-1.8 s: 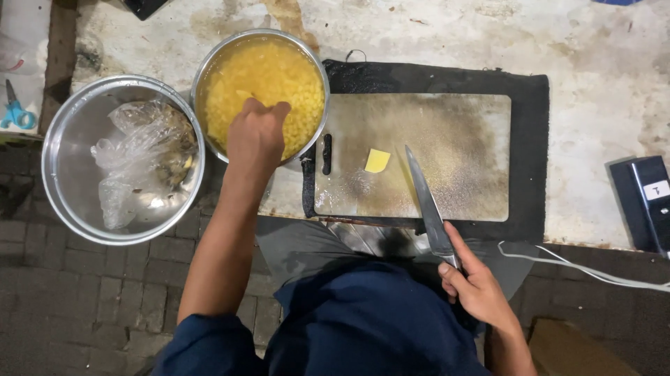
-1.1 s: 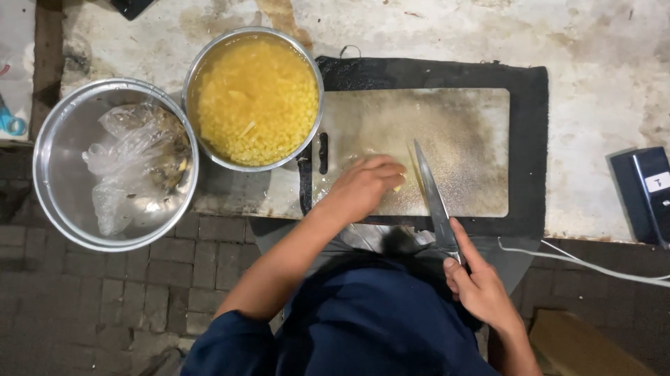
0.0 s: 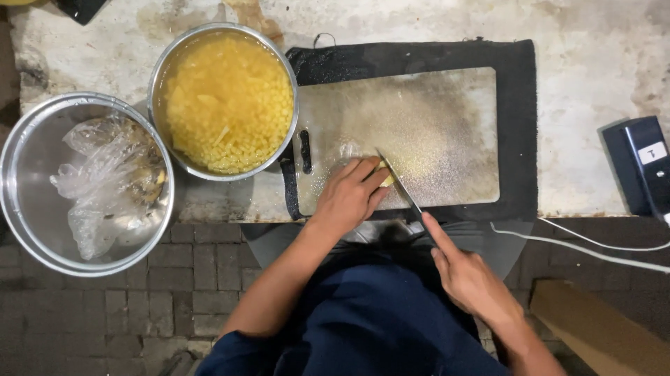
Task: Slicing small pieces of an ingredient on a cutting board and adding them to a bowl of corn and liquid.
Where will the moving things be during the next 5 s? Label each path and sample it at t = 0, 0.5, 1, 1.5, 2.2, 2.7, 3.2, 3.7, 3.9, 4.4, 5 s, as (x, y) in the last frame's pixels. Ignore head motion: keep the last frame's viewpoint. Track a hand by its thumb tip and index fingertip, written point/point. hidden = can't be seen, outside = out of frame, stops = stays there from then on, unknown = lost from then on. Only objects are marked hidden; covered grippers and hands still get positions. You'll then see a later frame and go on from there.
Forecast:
chef's knife with black handle: (422, 216) (420, 217) (424, 210) (416, 215) (413, 216) (445, 223) (427, 222) (422, 222) (418, 216) (420, 225) (415, 220)
left hand: (386, 188)/(387, 175) (384, 189)/(385, 178) (382, 190)/(384, 179) (381, 189)/(384, 182) (377, 185)/(380, 184) (386, 184)/(398, 164) (393, 191)/(386, 169) (389, 192)/(389, 174) (391, 194)/(391, 177) (388, 196)/(387, 183) (387, 195)/(384, 183)
right hand: (435, 257)/(427, 213) (439, 255)/(422, 213) (442, 249)/(428, 207) (432, 251)/(416, 207) (431, 247)/(415, 209) (455, 257)/(456, 212) (437, 261)/(431, 216) (434, 260)/(427, 215) (431, 250)/(420, 205) (435, 264)/(422, 218) (432, 257)/(418, 210)

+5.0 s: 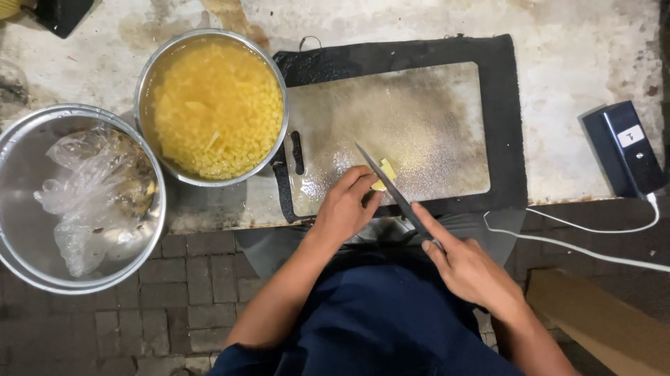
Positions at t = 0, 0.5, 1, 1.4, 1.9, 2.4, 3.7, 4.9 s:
chef's knife with black handle: (410, 212) (408, 196) (397, 210) (433, 212) (410, 213) (410, 218) (279, 143) (425, 222)
yellow potato slice: (382, 179) (380, 180) (382, 176) (382, 176) (378, 181) (375, 183) (239, 113) hidden
left hand: (381, 190)/(377, 179) (380, 193)/(375, 180) (376, 190)/(374, 179) (377, 196)/(379, 162) (384, 197)/(376, 163) (379, 197)/(365, 160) (233, 130)/(229, 104) (272, 122)/(286, 118)
right hand: (430, 247)/(413, 202) (423, 230)/(409, 187) (417, 239)/(401, 198) (447, 236)/(438, 198) (423, 237)/(414, 199) (423, 241)/(413, 203) (306, 161)/(277, 118) (448, 243)/(435, 214)

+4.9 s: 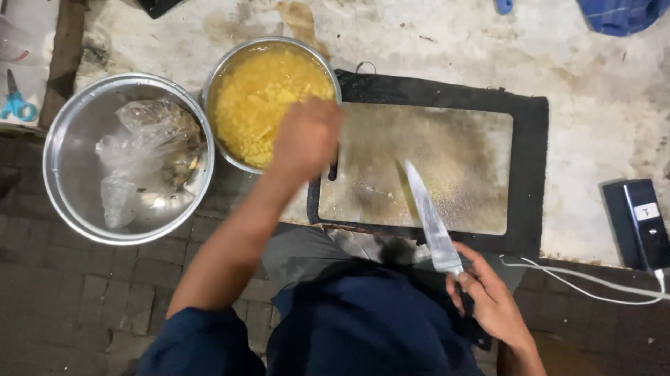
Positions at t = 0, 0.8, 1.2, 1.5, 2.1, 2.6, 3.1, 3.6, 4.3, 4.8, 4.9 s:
chef's knife with black handle: (442, 248) (445, 250) (439, 254) (451, 238) (438, 238) (434, 244) (437, 232) (435, 236) (450, 240) (457, 244) (453, 245)
left hand: (326, 124)/(339, 124) (290, 103)/(306, 85) (279, 96)/(277, 95) (357, 152)/(358, 166) (400, 199)/(407, 199) (405, 194)/(408, 198) (401, 197)/(405, 193) (401, 198)/(404, 194) (397, 193)/(407, 187) (417, 205)/(413, 197) (414, 206)/(411, 203)
right hand: (461, 271)/(453, 242) (462, 279)/(457, 245) (453, 282)/(449, 248) (462, 275)/(464, 235) (453, 280)/(447, 238) (446, 296)/(445, 247) (449, 272)/(446, 230) (447, 274)/(442, 231) (460, 278)/(459, 237) stops

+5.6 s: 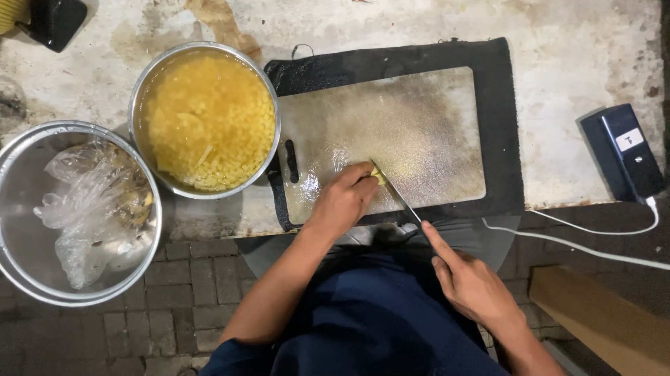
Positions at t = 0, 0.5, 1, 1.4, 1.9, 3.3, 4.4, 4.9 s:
chef's knife with black handle: (422, 226) (416, 225) (412, 222) (409, 216) (405, 221) (387, 215) (456, 219) (434, 210)
left hand: (377, 186)/(375, 186) (378, 186)/(379, 184) (375, 192)/(375, 181) (376, 192)/(376, 183) (373, 191)/(375, 188) (366, 182)/(368, 166) (393, 178)/(393, 177) (199, 149)/(199, 137)
right hand: (438, 266)/(427, 221) (429, 263)/(417, 217) (429, 258)/(418, 214) (426, 250)/(413, 207) (420, 253)/(409, 209) (397, 248)/(395, 200) (459, 252)/(472, 206) (441, 241)/(451, 194)

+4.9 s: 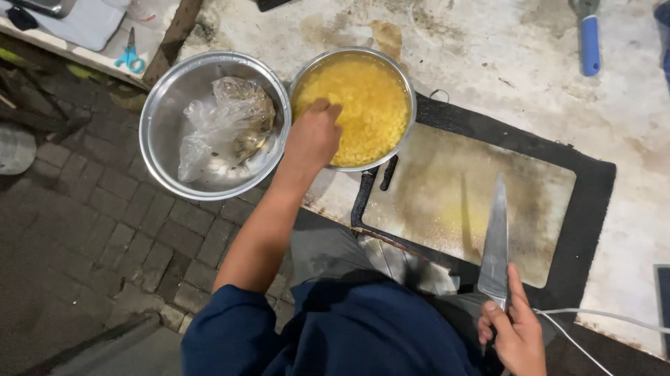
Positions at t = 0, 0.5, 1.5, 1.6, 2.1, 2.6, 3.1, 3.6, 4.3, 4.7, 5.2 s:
chef's knife with black handle: (494, 274) (499, 281) (476, 280) (476, 278) (484, 265) (476, 254) (471, 263) (474, 260) (472, 262) (475, 259) (502, 283)
left hand: (333, 124)/(338, 116) (345, 118)/(343, 108) (455, 230)/(458, 224) (455, 230)/(459, 224) (448, 229)/(452, 223) (448, 227)/(453, 223) (449, 222)/(452, 221) (444, 220)/(447, 222) (445, 217)/(448, 222) (444, 217)/(449, 219) (446, 220)/(469, 220)
right hand: (490, 303)/(515, 268) (491, 310)/(516, 273) (476, 320)/(481, 276) (475, 321)/(480, 276) (488, 309)/(489, 263) (480, 293)/(480, 247) (473, 301)/(475, 254) (482, 301)/(482, 253) (480, 301)/(478, 253) (478, 293)/(478, 247) (496, 317)/(510, 277)

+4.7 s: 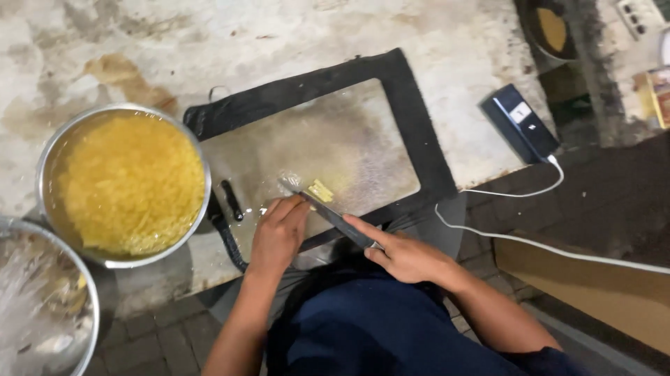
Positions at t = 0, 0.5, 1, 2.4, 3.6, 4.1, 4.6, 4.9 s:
chef's knife with black handle: (348, 229) (387, 221) (366, 230) (342, 234) (330, 225) (319, 222) (365, 222) (345, 225)
yellow potato slice: (317, 192) (321, 197) (316, 203) (311, 207) stops
left hand: (304, 208)/(309, 206) (309, 207)/(326, 191) (322, 214)/(306, 193) (316, 217)/(308, 200) (308, 223)/(299, 209) (307, 224)/(300, 211) (311, 222)/(301, 187) (316, 221)/(301, 188)
right hand: (369, 256)/(343, 216) (402, 252)/(390, 210) (385, 265)/(367, 221) (366, 264)/(344, 222) (353, 258)/(330, 214) (333, 240)/(311, 198) (379, 248)/(367, 209) (358, 250)/(344, 210)

